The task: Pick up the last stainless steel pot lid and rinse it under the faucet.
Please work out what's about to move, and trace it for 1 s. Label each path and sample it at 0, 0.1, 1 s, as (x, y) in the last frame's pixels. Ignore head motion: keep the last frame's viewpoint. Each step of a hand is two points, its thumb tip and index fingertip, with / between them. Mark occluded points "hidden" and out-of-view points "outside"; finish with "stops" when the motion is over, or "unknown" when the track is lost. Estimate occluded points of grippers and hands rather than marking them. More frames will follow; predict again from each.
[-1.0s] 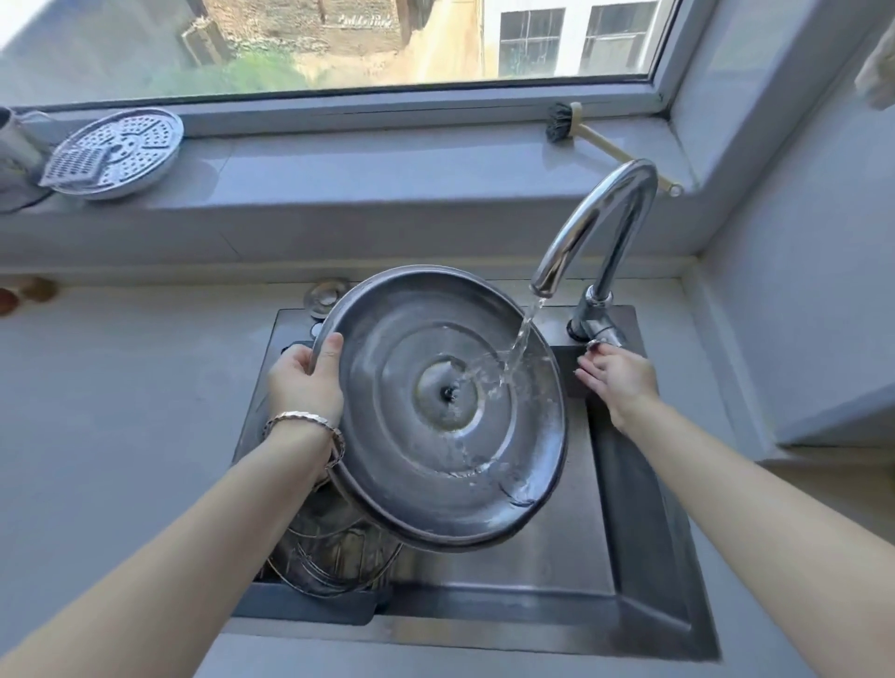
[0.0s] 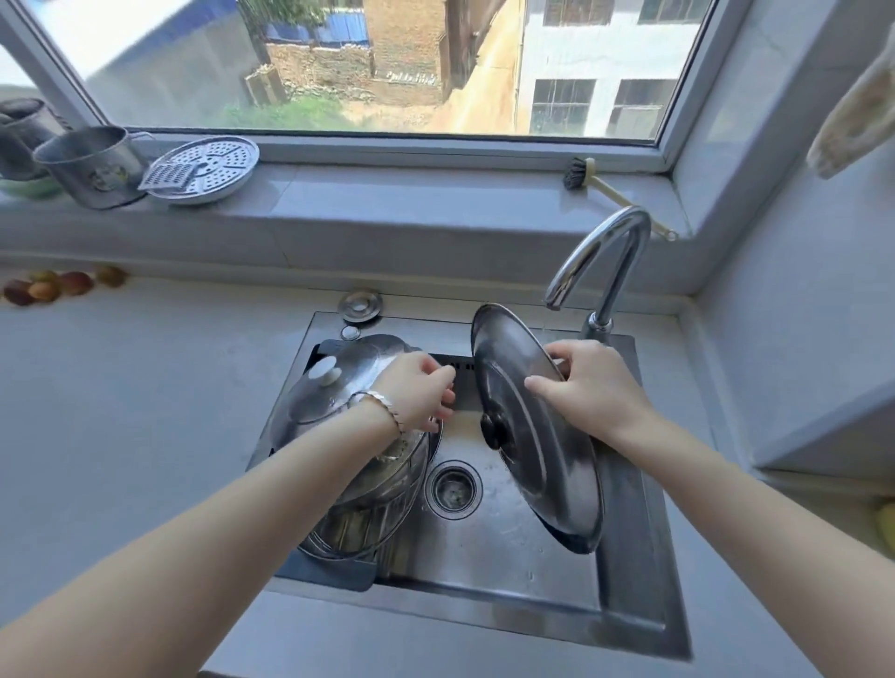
stainless steel pot lid with black knob: (534, 426) (541, 444) (298, 402)
left hand: (448, 369)/(451, 386) (424, 391)/(429, 403) (245, 410)/(234, 400)
right hand: (529, 376)/(534, 383) (526, 376)/(533, 392) (347, 336)/(349, 322)

